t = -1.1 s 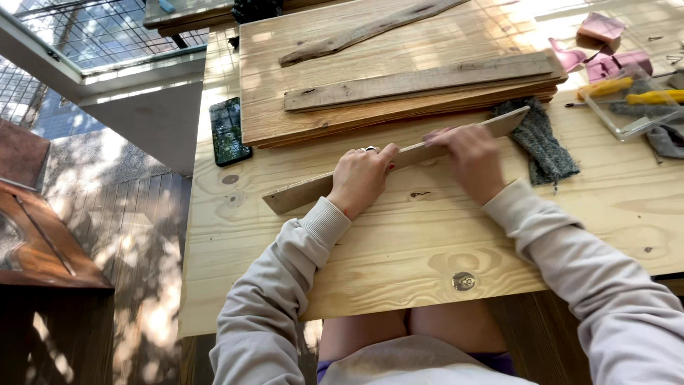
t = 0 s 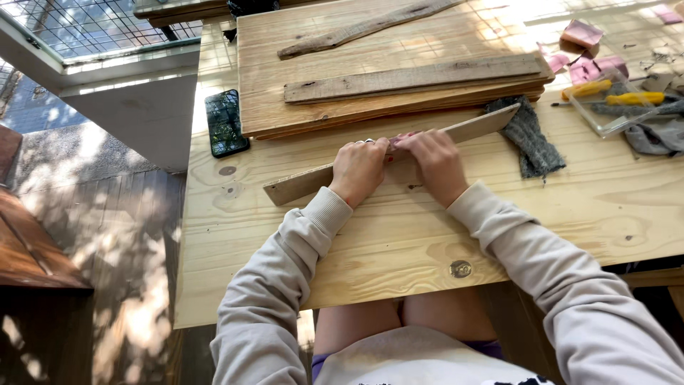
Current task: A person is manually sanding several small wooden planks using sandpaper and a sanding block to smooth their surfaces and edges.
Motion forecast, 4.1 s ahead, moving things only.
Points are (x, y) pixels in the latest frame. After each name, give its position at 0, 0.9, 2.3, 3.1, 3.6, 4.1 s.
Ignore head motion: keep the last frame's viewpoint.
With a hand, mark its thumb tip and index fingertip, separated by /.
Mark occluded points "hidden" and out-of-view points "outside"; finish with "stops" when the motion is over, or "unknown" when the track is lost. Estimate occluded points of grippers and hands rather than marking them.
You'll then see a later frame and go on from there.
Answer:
small pink sandpaper piece: (400, 140) (428, 130) (508, 110) (487, 112) (502, 106) (503, 113)
left hand: (382, 158)/(382, 150) (361, 167)/(359, 159) (349, 173)/(347, 173) (354, 170)/(340, 167) stops
right hand: (417, 136)/(408, 142) (434, 130)/(426, 133) (509, 109)/(495, 111) (492, 111)/(482, 112) (504, 109)/(496, 105) (510, 112)/(497, 111)

